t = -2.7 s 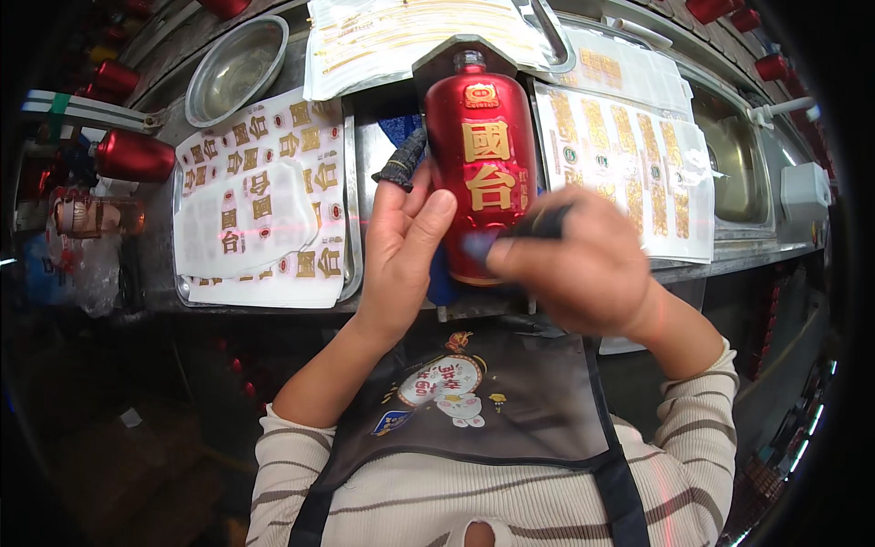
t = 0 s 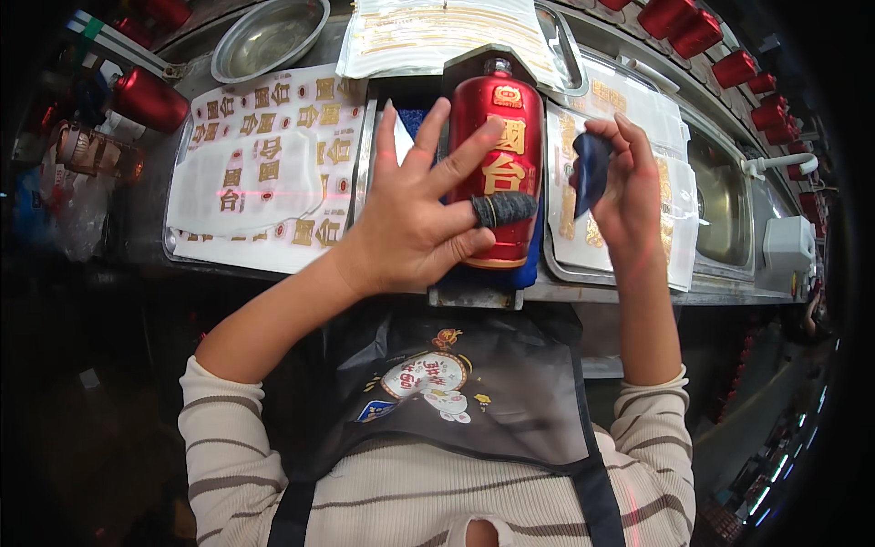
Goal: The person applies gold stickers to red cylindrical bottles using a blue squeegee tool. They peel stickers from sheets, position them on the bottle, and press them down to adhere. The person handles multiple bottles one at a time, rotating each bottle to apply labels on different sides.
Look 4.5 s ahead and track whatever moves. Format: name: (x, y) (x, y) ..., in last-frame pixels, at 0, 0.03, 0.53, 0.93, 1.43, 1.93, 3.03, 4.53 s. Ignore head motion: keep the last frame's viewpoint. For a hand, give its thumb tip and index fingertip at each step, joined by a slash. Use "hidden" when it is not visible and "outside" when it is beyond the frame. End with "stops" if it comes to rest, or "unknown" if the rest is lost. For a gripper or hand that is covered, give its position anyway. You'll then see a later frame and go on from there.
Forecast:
blue squeegee: (589, 172) (588, 157) (547, 208) (567, 196) (664, 245) (684, 285) (688, 211) (576, 286)
gold band sticker with green emblem: (666, 207) (666, 207) (666, 207) (666, 207) (666, 207) (666, 207) (660, 240) (494, 228)
left hand: (490, 231)/(478, 210) (490, 250)/(481, 228) (468, 168)/(460, 136) (499, 186)/(460, 125) (431, 177)/(423, 134) (417, 182)/(398, 142) (665, 196)/(636, 158) (449, 205)/(431, 192)
right hand: (607, 124)/(589, 123) (615, 112)/(598, 104) (529, 216)/(546, 195) (563, 178)/(577, 173) (670, 211)/(667, 213) (675, 246)/(700, 237) (692, 240)/(702, 235) (558, 225)/(565, 228)

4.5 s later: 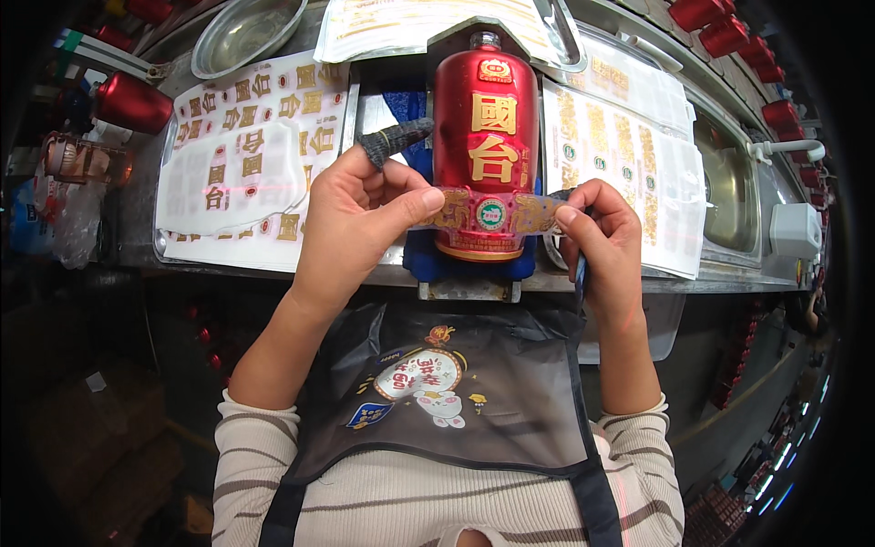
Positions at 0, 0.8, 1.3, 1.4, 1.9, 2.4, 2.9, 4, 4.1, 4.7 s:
blue squeegee: (580, 278) (558, 272) (548, 271) (548, 272) (548, 274) (550, 264) (548, 269) (576, 257) (582, 248) (553, 241)
left hand: (438, 192)/(418, 179) (440, 186)/(421, 177) (458, 188)/(438, 129) (456, 187)/(439, 131) (463, 202)/(442, 137) (471, 234)/(435, 136) unknown
right hand: (559, 211)/(567, 214) (539, 203)/(541, 201) (522, 196)/(539, 158) (521, 196)/(537, 157) (519, 205)/(540, 159) (513, 232)/(536, 161) (518, 219)/(534, 161) (549, 191)/(548, 164) (582, 177)/(572, 161) (544, 229)/(564, 195)

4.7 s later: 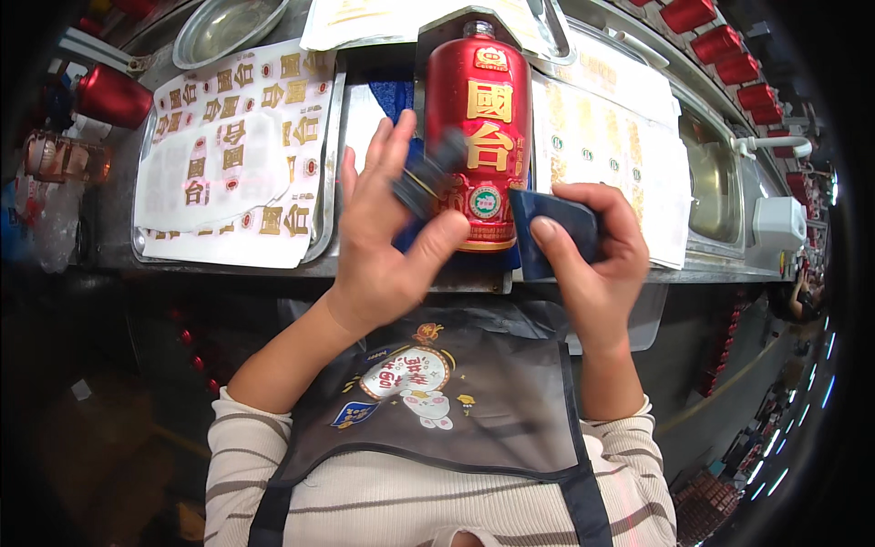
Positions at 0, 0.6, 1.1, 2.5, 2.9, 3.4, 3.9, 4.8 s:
blue squeegee: (550, 232) (521, 267) (527, 233) (543, 233) (521, 237) (464, 261) (532, 220) (549, 271)
gold band sticker with green emblem: (484, 202) (494, 197) (493, 191) (489, 198) (505, 195) (492, 193) (488, 193) (454, 199)
left hand: (478, 227)/(465, 160) (456, 280)/(450, 237) (442, 251)/(416, 168) (472, 186)/(441, 124) (440, 181)/(436, 122) (428, 233)/(431, 159) (472, 251)/(476, 155) (463, 258)/(409, 121)
right hand: (540, 220)/(560, 186) (523, 270)/(516, 263) (512, 241)/(523, 203) (526, 231)/(548, 213) (507, 222)/(506, 192) (507, 278)/(476, 263) (517, 226)/(530, 195) (539, 198)/(525, 205)

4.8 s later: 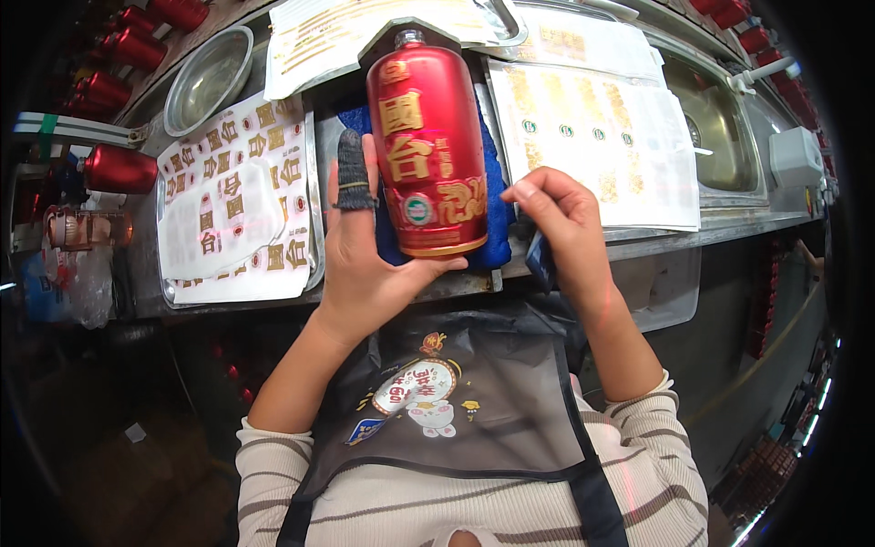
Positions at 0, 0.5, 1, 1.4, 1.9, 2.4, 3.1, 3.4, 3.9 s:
blue squeegee: (541, 260) (510, 260) (517, 265) (518, 263) (518, 252) (482, 213) (543, 183) (514, 214) (505, 246)
gold band sticker with green emblem: (424, 208) (435, 206) (435, 205) (434, 202) (441, 196) (424, 205) (443, 200) (445, 199) (454, 198)
left hand: (453, 262)/(367, 145) (442, 180)/(400, 158) (455, 196)/(402, 169) (453, 195)/(401, 169) (454, 252)/(381, 151) (459, 232)/(385, 146) (457, 237)/(403, 162) (467, 245)/(427, 168) (438, 241)/(437, 196)
right hand: (517, 188)/(506, 198) (460, 186)/(493, 185) (468, 200)/(492, 186) (467, 201)/(490, 182) (478, 181)/(493, 179) (466, 196)/(485, 172) (531, 168)/(549, 147) (502, 209)/(513, 194) (492, 257)/(496, 243)

